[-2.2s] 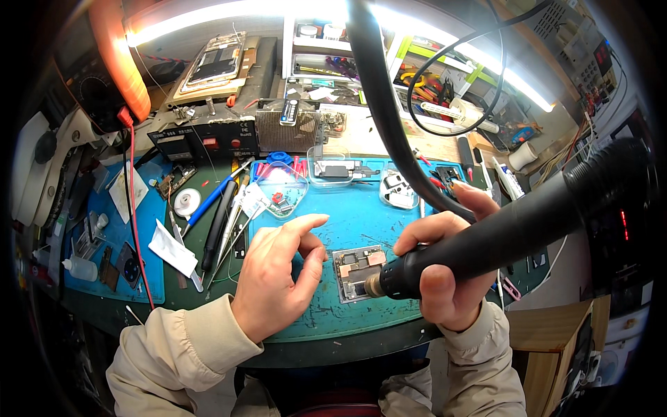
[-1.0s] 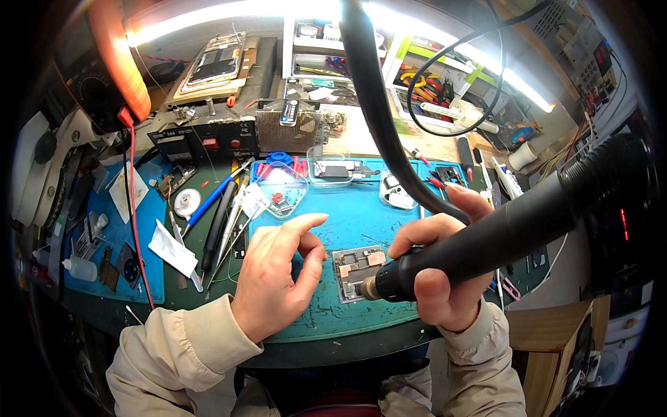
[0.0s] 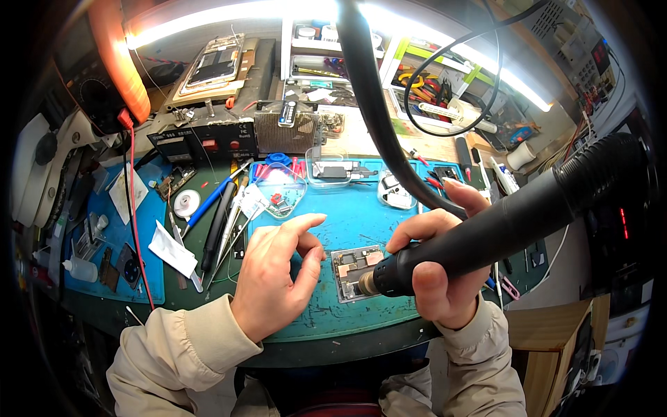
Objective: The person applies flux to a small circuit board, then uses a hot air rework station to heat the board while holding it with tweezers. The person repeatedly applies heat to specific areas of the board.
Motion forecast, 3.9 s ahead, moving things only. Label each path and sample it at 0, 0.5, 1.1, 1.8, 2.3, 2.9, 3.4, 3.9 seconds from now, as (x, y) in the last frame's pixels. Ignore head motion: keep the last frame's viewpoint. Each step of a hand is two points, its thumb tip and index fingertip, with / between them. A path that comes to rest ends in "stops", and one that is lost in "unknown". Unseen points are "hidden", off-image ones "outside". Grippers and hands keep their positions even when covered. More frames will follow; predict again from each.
black hot air gun handpiece: (477, 241) (475, 247) (475, 250) (475, 253) (475, 257) (476, 253) stops
right hand: (396, 272)/(409, 263) (386, 278)/(403, 274) (385, 282)/(400, 273) (383, 284)/(399, 273) (376, 288)/(395, 275) (397, 297)/(395, 242) (393, 284)/(406, 260) (391, 282)/(406, 265)

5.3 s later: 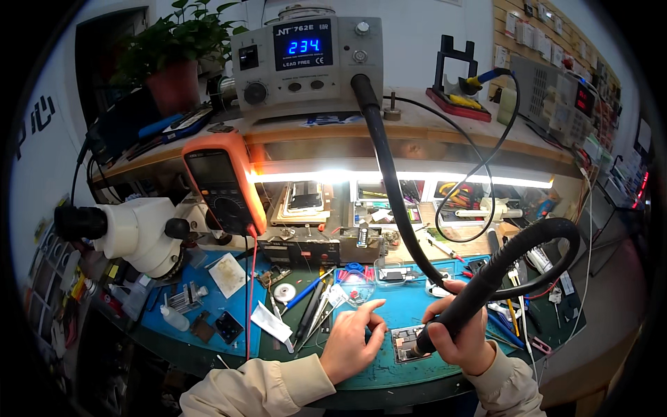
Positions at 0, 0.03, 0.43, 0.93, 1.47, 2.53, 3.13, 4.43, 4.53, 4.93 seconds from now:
right hand: (430, 326)/(442, 288) (428, 327)/(443, 286) (420, 330)/(443, 284) (428, 328)/(430, 316) (428, 329)/(429, 323) (428, 329)/(428, 322) (425, 330)/(431, 312) (418, 331)/(442, 281) (420, 331)/(439, 291) (428, 329)/(429, 324)

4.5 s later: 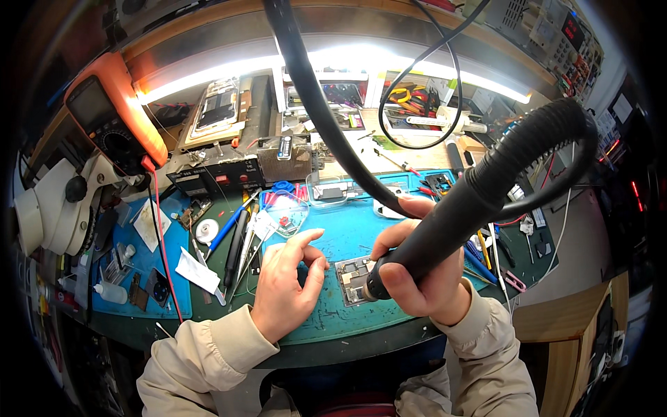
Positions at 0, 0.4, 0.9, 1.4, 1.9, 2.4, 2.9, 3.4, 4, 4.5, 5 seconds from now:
right hand: (369, 270)/(391, 213) (380, 268)/(382, 258) (379, 268)/(381, 251) (367, 273)/(391, 210) (379, 270)/(381, 253) (365, 271)/(394, 201) (367, 266)/(395, 196) (371, 271)/(382, 234) (371, 273)/(388, 224) (379, 269)/(382, 258) (380, 270)/(382, 247)

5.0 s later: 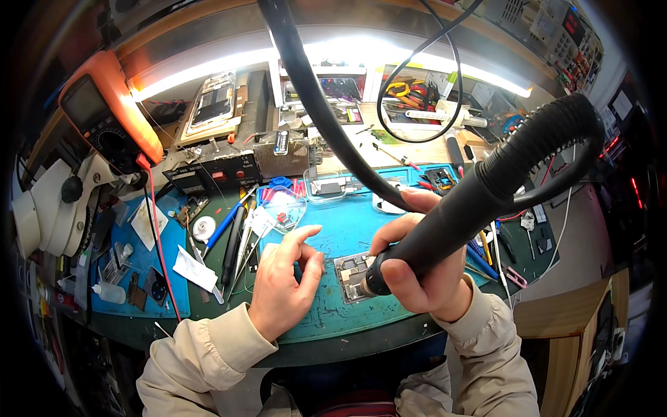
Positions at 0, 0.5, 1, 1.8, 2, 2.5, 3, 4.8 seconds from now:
black hot air gun handpiece: (437, 230) (440, 233) (459, 236) (463, 244) (463, 245) (461, 240) (459, 240) (451, 233)
right hand: (380, 266)/(382, 243) (385, 268)/(386, 235) (385, 272)/(397, 238) (388, 285)/(399, 249) (388, 287)/(398, 251) (387, 292)/(396, 253) (383, 296)/(391, 255) (378, 273)/(381, 249)

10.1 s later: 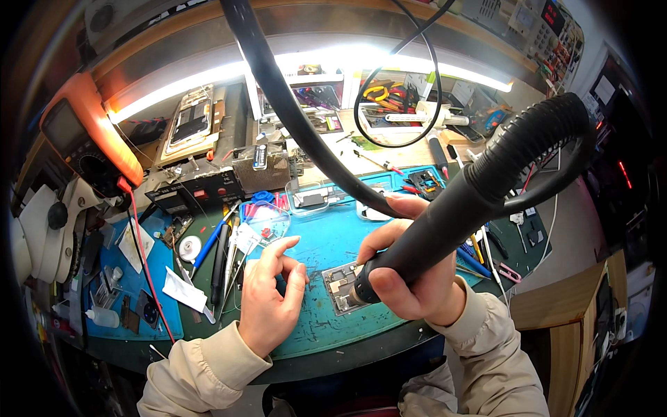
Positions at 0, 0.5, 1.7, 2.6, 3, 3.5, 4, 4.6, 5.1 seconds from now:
black hot air gun handpiece: (429, 235) (427, 235) (420, 233) (422, 232) (465, 239) hidden outside outside outside
left hand: (301, 273)/(295, 243) (299, 272)/(293, 243) (300, 271)/(296, 240) (299, 270)/(294, 241) (296, 268)/(291, 239) (305, 265)/(296, 239) (314, 274)/(304, 245) (335, 318)/(321, 253) (326, 318)/(321, 261)
right hand: (366, 276)/(365, 260) (368, 274)/(368, 243) (367, 275)/(369, 232) (356, 274)/(382, 201) (471, 244)/(456, 182) unknown

